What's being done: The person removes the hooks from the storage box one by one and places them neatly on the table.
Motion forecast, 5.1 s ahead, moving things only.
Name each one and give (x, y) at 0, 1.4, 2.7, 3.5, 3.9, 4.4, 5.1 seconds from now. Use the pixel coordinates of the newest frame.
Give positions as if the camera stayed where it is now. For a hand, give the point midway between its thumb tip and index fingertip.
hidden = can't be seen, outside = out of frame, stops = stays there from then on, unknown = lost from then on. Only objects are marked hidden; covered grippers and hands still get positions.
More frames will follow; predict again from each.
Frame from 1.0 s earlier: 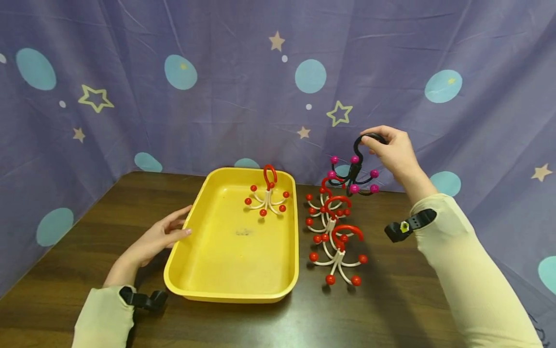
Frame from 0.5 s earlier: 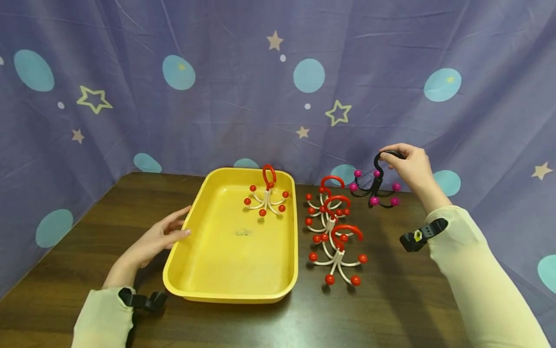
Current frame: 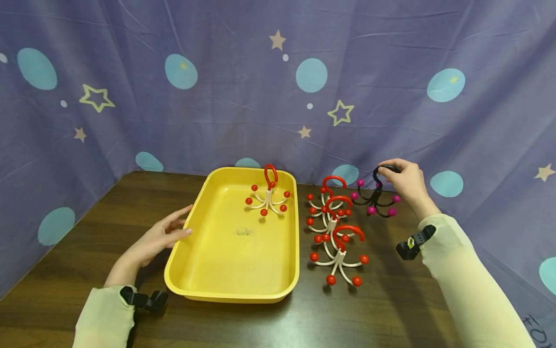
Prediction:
black hook with pink balls: (377, 194) (361, 203) stops
right hand: (372, 166) (357, 177) (327, 131) (275, 151) (267, 161) (263, 166) (260, 168)

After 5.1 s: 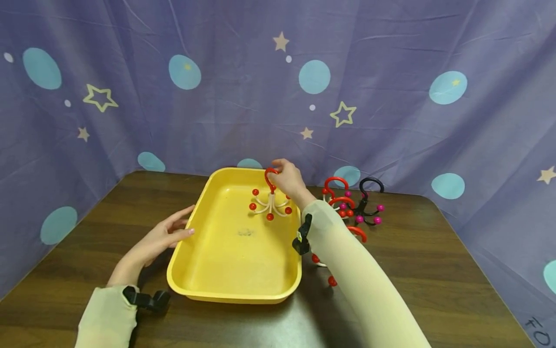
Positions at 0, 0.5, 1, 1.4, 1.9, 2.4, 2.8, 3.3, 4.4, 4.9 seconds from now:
red and white hook: (272, 199) (272, 202) (271, 202) (268, 199) (272, 194) (288, 182) (315, 178) (346, 179) (381, 217) (381, 229)
right hand: (263, 169) (256, 176) (252, 179) (252, 173) (260, 164) (283, 148) (312, 140) (346, 142) (383, 187) (381, 201)

